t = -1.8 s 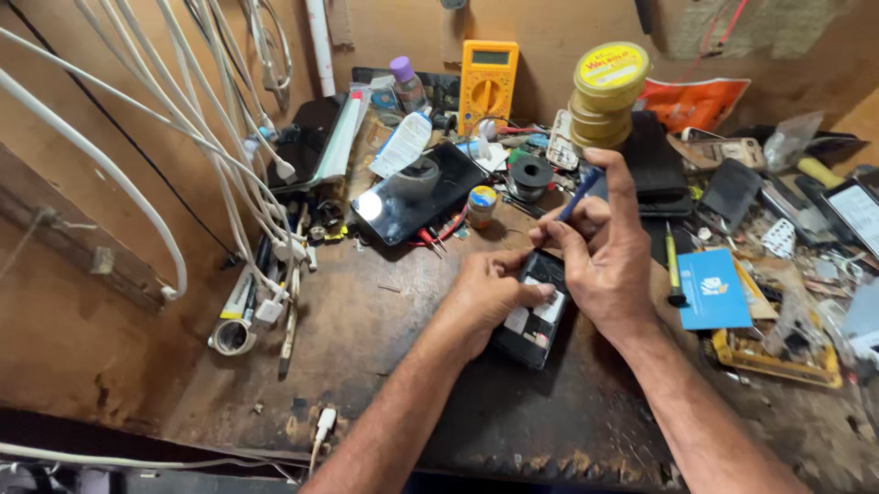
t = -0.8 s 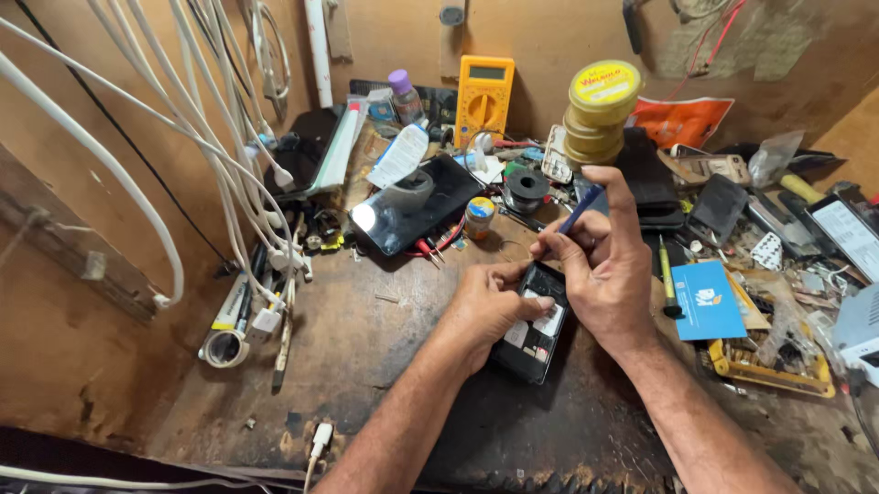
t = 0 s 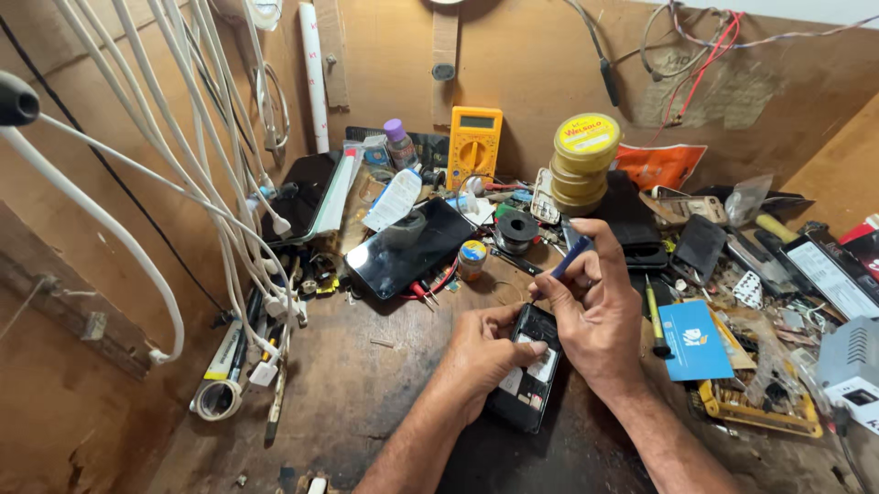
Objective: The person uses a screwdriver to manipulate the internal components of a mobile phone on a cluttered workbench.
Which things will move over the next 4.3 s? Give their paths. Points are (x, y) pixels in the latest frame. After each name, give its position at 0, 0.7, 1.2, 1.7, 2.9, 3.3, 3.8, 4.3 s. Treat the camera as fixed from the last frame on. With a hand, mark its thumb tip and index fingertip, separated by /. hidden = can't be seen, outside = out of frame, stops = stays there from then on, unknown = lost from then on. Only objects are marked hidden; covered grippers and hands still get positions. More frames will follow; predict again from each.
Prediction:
blue precision screwdriver: (564, 263) (591, 254) (602, 260) (614, 261) (684, 273) (648, 261) (559, 300) (566, 313)
black phone with its back cover off: (526, 369) (529, 367) (529, 367) (531, 363) (514, 323) (510, 330) (515, 325) (529, 330)
left hand: (545, 351)/(547, 314) (544, 351)/(549, 311) (547, 352)/(548, 307) (546, 355)/(550, 307) (525, 304)/(527, 292) (508, 301)/(499, 282) (520, 305)/(486, 265) (543, 324)/(501, 254)
right hand: (536, 280)/(579, 219) (569, 272)/(617, 210) (590, 267)/(641, 218) (595, 267)/(658, 216) (680, 266)/(725, 254) (644, 274)/(673, 240) (572, 319)/(576, 282) (611, 329)/(668, 294)

